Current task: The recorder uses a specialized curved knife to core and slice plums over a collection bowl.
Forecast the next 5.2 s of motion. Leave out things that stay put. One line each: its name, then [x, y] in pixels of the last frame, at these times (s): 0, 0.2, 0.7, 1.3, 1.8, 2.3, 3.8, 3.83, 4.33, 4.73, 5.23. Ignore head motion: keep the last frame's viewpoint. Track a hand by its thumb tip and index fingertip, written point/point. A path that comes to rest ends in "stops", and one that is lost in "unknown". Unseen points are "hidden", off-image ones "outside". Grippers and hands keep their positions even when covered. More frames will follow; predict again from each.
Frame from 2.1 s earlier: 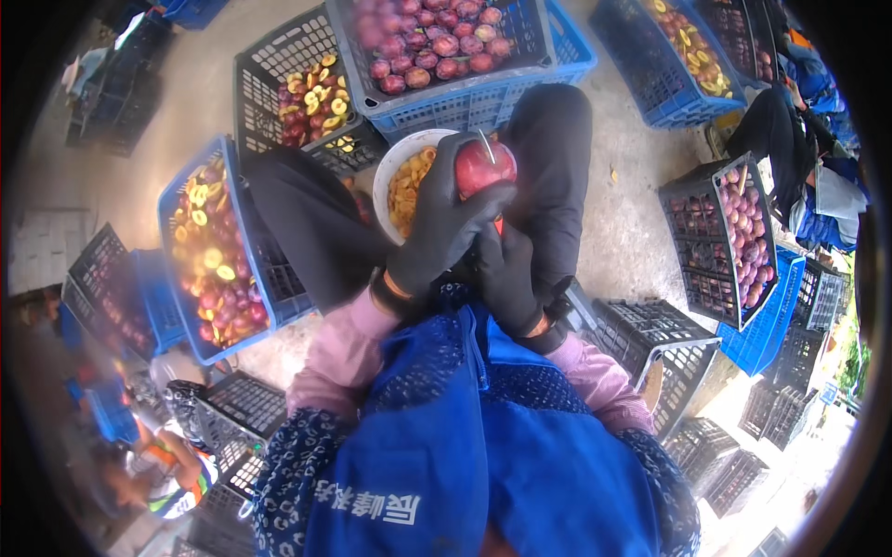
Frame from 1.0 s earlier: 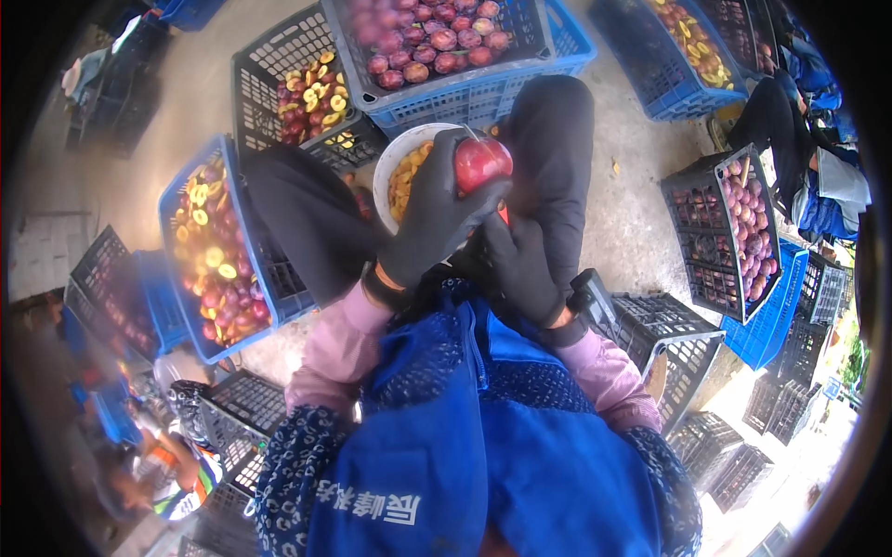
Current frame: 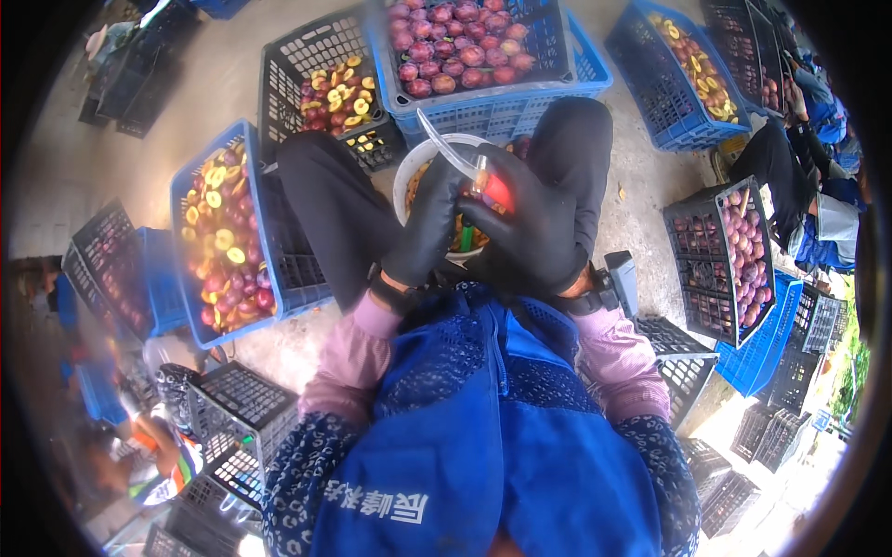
curved knife with red handle: [481, 177] [480, 168] [483, 149] [494, 113] [454, 124] [438, 120] [418, 138] [420, 137] [418, 123] [440, 123] [444, 137]
dark red plum: [474, 187] [471, 181] [474, 162] [465, 135] [436, 138] [408, 147] [399, 154] [401, 154] [402, 142] [413, 148] [419, 167]
left hand: [466, 151]/[489, 144] [457, 143]/[480, 137] [471, 120]/[485, 117] [453, 127]/[458, 118] [409, 115]/[427, 109] [387, 120]/[405, 130] [385, 126]/[397, 128] [385, 127]/[400, 129] [389, 120]/[411, 128] [396, 121]/[406, 132] [405, 122]/[408, 131]
right hand: [468, 199]/[493, 142] [469, 196]/[486, 134] [464, 176]/[482, 115] [457, 131]/[467, 120] [424, 148]/[437, 109] [414, 140]/[409, 133] [396, 158]/[406, 141] [397, 161]/[409, 140] [398, 148]/[412, 137] [416, 140]/[408, 140] [437, 134]/[418, 150]

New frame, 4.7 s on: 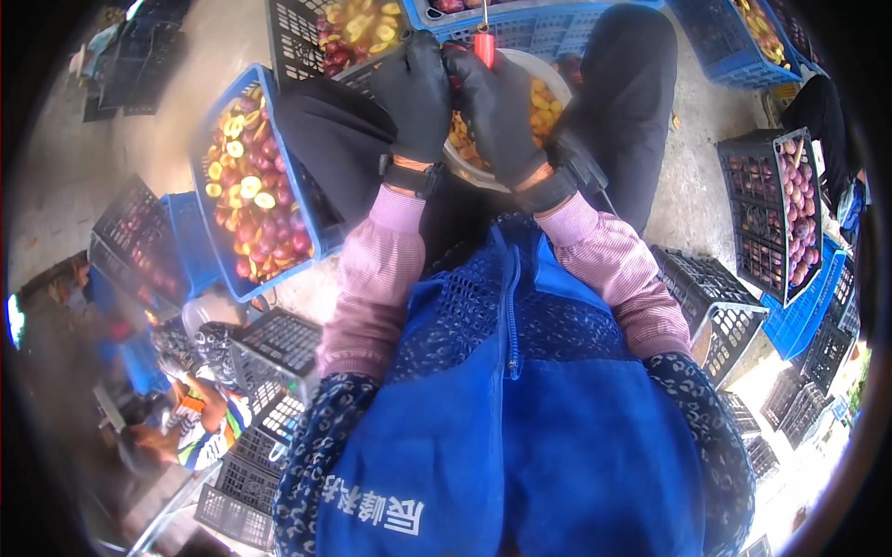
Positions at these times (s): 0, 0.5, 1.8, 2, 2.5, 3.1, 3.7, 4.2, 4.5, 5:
curved knife with red handle: [484, 33] [489, 49] [228, 218] [255, 207] [430, 122] [609, 116] [615, 91] [583, 75] [568, 93] [573, 104]
dark red plum: [454, 63] [462, 83] [312, 277] [303, 269] [226, 94] hidden hidden hidden hidden hidden
light red plum: hidden hidden hidden hidden hidden hidden outside [546, 13] [536, 32] [560, 46]
left hand: [430, 35]/[442, 47] [441, 36]/[446, 47] [292, 282]/[298, 258] [302, 252]/[288, 243] [228, 94]/[215, 84] outside outside [556, 27]/outside [540, 37]/outside [572, 57]/outside
right hand: [457, 52]/[447, 54] [481, 46]/[461, 65] [233, 219]/[249, 229] [246, 203]/[261, 216] [429, 137]/[421, 154] [619, 140]/[619, 126] [625, 103]/[598, 102] [585, 85]/[566, 99] [570, 101]/[551, 119] [553, 118]/[562, 120]

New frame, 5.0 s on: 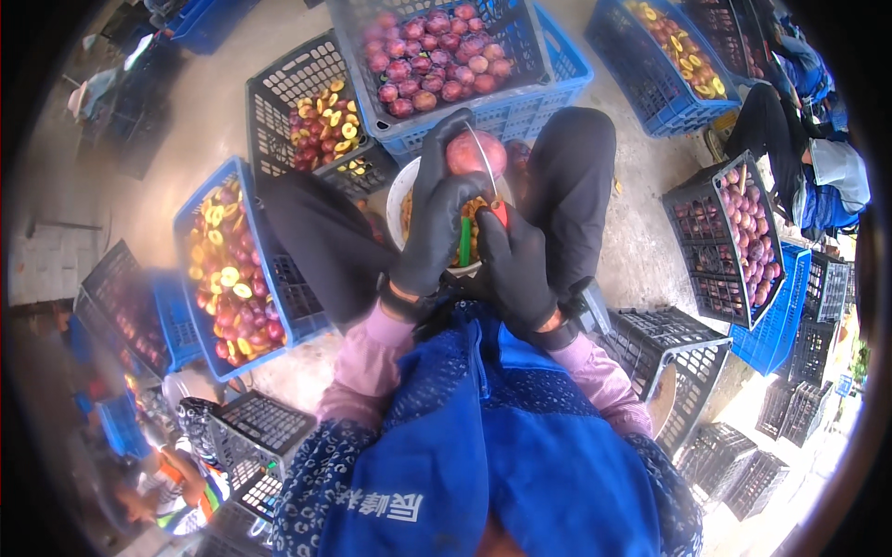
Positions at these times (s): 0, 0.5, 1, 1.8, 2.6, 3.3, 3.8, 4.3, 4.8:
curved knife with red handle: [498, 203] [505, 208] [509, 204] [511, 206] [506, 205] [519, 204] [534, 207] [544, 214] [548, 216]
light red plum: [477, 157] [486, 159] [491, 159] [487, 158] [478, 162] [489, 161] [496, 161] [497, 168] [495, 170]
left hand: [484, 168]/[477, 112] [495, 165]/[490, 132] [512, 168]/[495, 133] [512, 170]/[495, 129] [505, 176]/[486, 135] [510, 173]/[497, 139] [530, 177]/[511, 136] [534, 183]/[509, 133] [531, 194]/[511, 139]
right hand: [480, 218]/[491, 217] [487, 221]/[497, 211] [497, 211]/[502, 210] [490, 214]/[497, 207] [495, 220]/[499, 225] [505, 220]/[505, 226] [526, 219]/[524, 218] [541, 228]/[556, 245] [546, 234]/[552, 242]

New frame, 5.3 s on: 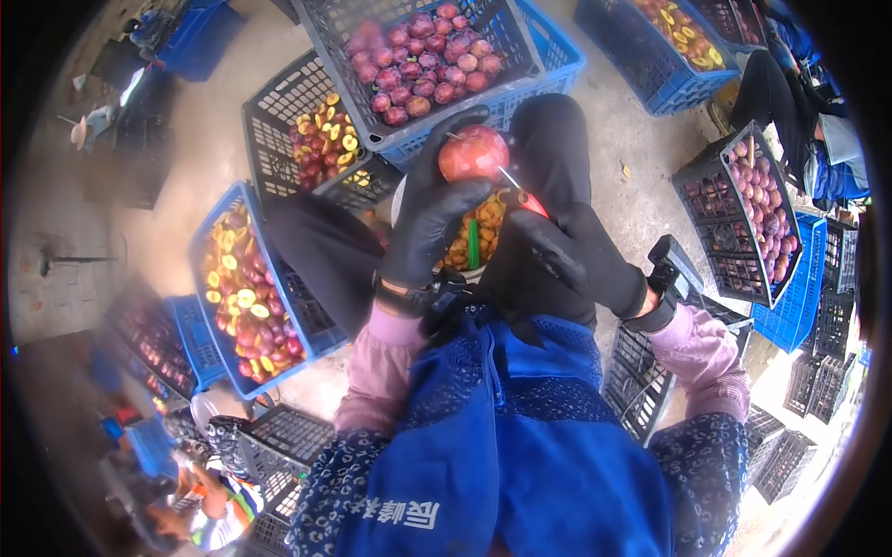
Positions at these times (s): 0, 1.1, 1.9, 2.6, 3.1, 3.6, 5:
curved knife with red handle: [521, 194] [497, 207] [483, 200] [472, 207] [467, 212] [459, 173] [444, 167]
light red plum: [472, 155] [473, 170] [449, 171] [451, 171] [452, 186] [432, 177] [452, 196]
left hand: [492, 162]/[483, 117] [470, 150]/[488, 141] [463, 162]/[483, 141] [472, 171]/[479, 154] [447, 160]/[465, 157] [417, 158]/[445, 147] [429, 162]/[448, 153]
right hand: [529, 217]/[523, 221] [497, 215]/[489, 219] [487, 229]/[473, 239] [470, 241]/[457, 218] [467, 226]/[458, 270] [461, 209]/[474, 169] [440, 212]/[454, 153]

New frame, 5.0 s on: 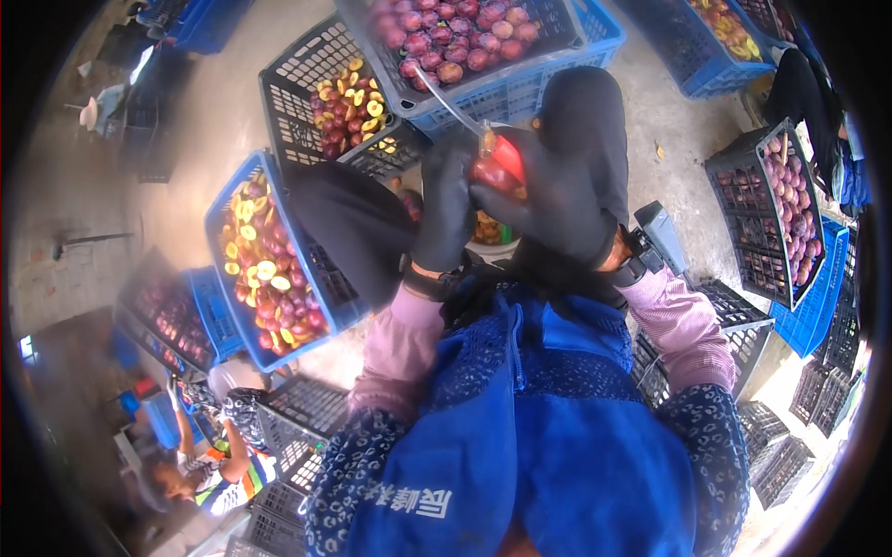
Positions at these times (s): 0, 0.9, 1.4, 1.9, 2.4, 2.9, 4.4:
curved knife with red handle: [488, 139] [470, 122] [488, 123] [468, 140] [455, 111] [445, 124] [296, 274]
light red plum: [493, 170] [472, 153] [464, 158] [458, 165] [439, 141] [428, 169] [347, 339]
left hand: [469, 132]/[489, 123] [435, 132]/[457, 118] [436, 136]/[452, 133] [435, 140]/[453, 130] [415, 129]/[433, 127] [395, 132]/[411, 142] [331, 331]/[333, 317]
right hand: [482, 187]/[499, 124] [458, 168]/[474, 113] [461, 154]/[462, 138] [447, 177]/[463, 130] [429, 149]/[442, 130] [432, 143]/[423, 149] [289, 274]/[301, 285]

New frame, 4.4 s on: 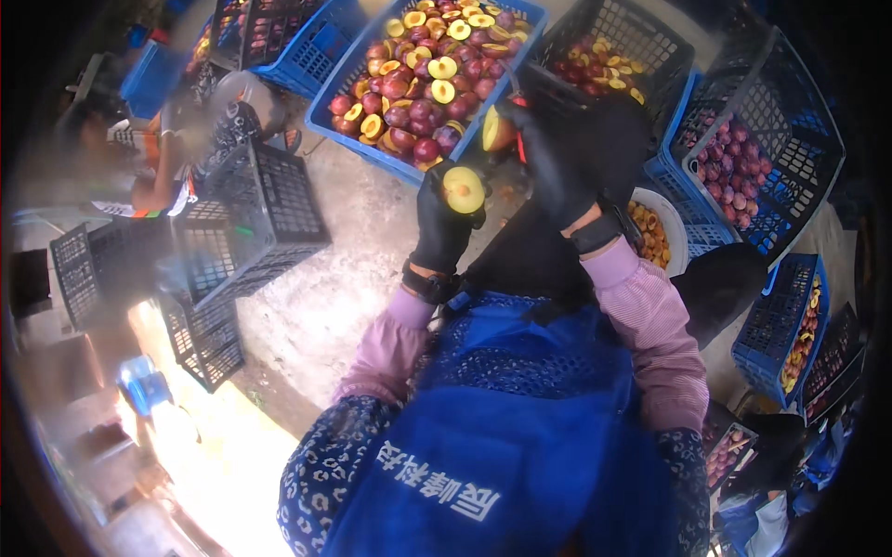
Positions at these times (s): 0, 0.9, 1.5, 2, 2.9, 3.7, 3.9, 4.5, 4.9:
curved knife with red handle: [517, 102] [671, 267] [685, 272] [698, 276] [734, 290] [715, 270] [733, 278] [683, 294] [675, 289]
light red plum: [463, 189] [626, 26] hidden hidden hidden hidden hidden hidden hidden
purple plum: hidden hidden hidden [754, 141] [727, 264] [682, 269] [680, 239] [716, 259] [716, 267]
left hand: [462, 167]/[476, 161] outside [733, 132]/[749, 124] [758, 136]/[762, 138] [737, 262]/[743, 257] [696, 270]/[702, 267] [686, 235]/[695, 230] [712, 262]/[734, 237] [716, 280]/[738, 242]
right hand: [519, 96]/[500, 110] [677, 280]/[652, 262] [686, 284]/[671, 269] [704, 289]/[683, 272] [736, 306]/[704, 296] [702, 275]/[708, 276] [728, 292]/[709, 287] [685, 306]/[656, 304] [672, 295]/[654, 293]

